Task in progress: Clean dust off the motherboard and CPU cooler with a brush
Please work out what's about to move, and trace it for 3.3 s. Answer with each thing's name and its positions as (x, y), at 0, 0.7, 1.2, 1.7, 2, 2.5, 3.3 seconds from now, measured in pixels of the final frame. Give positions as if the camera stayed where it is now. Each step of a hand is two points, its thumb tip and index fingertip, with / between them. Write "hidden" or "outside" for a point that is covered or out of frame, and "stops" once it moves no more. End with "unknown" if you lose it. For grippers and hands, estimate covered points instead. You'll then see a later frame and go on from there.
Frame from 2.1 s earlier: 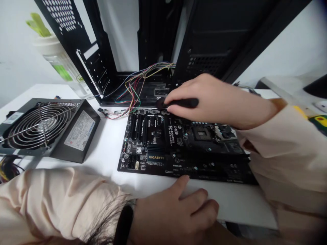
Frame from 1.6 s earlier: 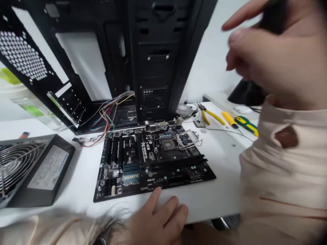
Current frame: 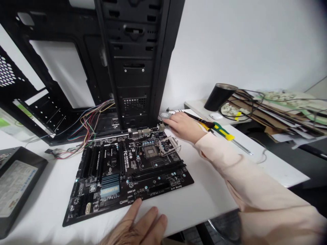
round finned CPU cooler: (165, 116) (167, 116) (163, 116) (179, 98) (195, 99) hidden outside
left hand: (157, 242)/(160, 231) (160, 240)/(163, 231) (163, 240)/(164, 220) (166, 240)/(164, 220) outside/(167, 243) unknown
right hand: (171, 126)/(163, 123) (167, 123)/(161, 110) (165, 125)/(157, 114) (179, 108)/(174, 92) (200, 123)/(169, 84) unknown

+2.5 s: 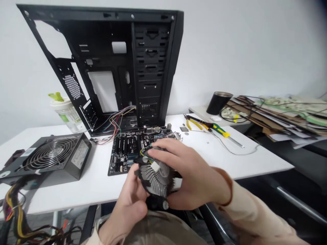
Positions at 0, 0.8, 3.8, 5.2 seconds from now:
black-handled dusting brush: (200, 121) (199, 122) (209, 210) (205, 197)
round finned CPU cooler: (156, 176) (189, 168) (174, 180) (170, 176)
left hand: (143, 206)/(146, 161) (195, 165)/(187, 157) (169, 196)/(171, 168) (158, 168)/(166, 160)
right hand: (164, 193)/(143, 158) (196, 117)/(195, 114) (212, 216)/(214, 218) (200, 183)/(201, 190)

